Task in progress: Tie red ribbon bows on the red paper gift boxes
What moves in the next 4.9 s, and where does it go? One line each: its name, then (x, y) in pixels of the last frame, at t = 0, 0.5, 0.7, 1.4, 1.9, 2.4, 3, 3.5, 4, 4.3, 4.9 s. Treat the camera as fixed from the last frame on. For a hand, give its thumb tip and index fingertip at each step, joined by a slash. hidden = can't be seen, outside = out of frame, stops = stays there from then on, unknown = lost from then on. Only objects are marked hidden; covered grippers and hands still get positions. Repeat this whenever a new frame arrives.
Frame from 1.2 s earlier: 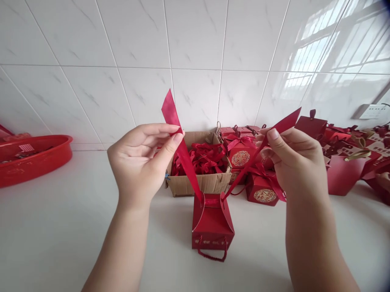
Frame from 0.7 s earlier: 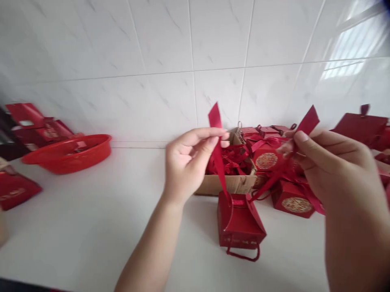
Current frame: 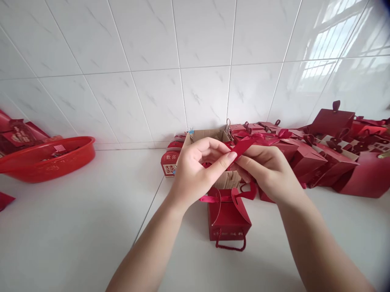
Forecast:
red satin ribbon: (236, 151) (233, 149) (231, 149) (227, 162) (221, 164) (232, 154) (230, 196) (226, 200) stops
left hand: (238, 154)/(231, 157) (231, 151)/(227, 150) (231, 153)/(229, 151) (224, 157)/(222, 169) (227, 144)/(211, 172) (218, 163)/(219, 158) (156, 209)/(158, 196) (158, 221)/(154, 222) (216, 198)/(219, 196) (216, 200)/(218, 195) (218, 200)/(208, 192)
right hand: (235, 158)/(239, 172) (232, 147)/(235, 166) (233, 148)/(232, 162) (237, 161)/(231, 165) (240, 168)/(229, 170) (257, 152)/(245, 151) (311, 197)/(308, 201) (315, 209)/(310, 208) (230, 214)/(220, 191) (231, 215)/(220, 194) (237, 198)/(248, 203)

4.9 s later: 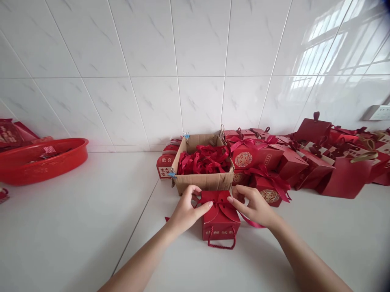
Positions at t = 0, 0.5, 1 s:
left hand: (211, 201)/(202, 194) (213, 202)/(206, 207) (214, 204)/(195, 205)
right hand: (228, 198)/(239, 204) (227, 202)/(243, 216) (228, 203)/(244, 216)

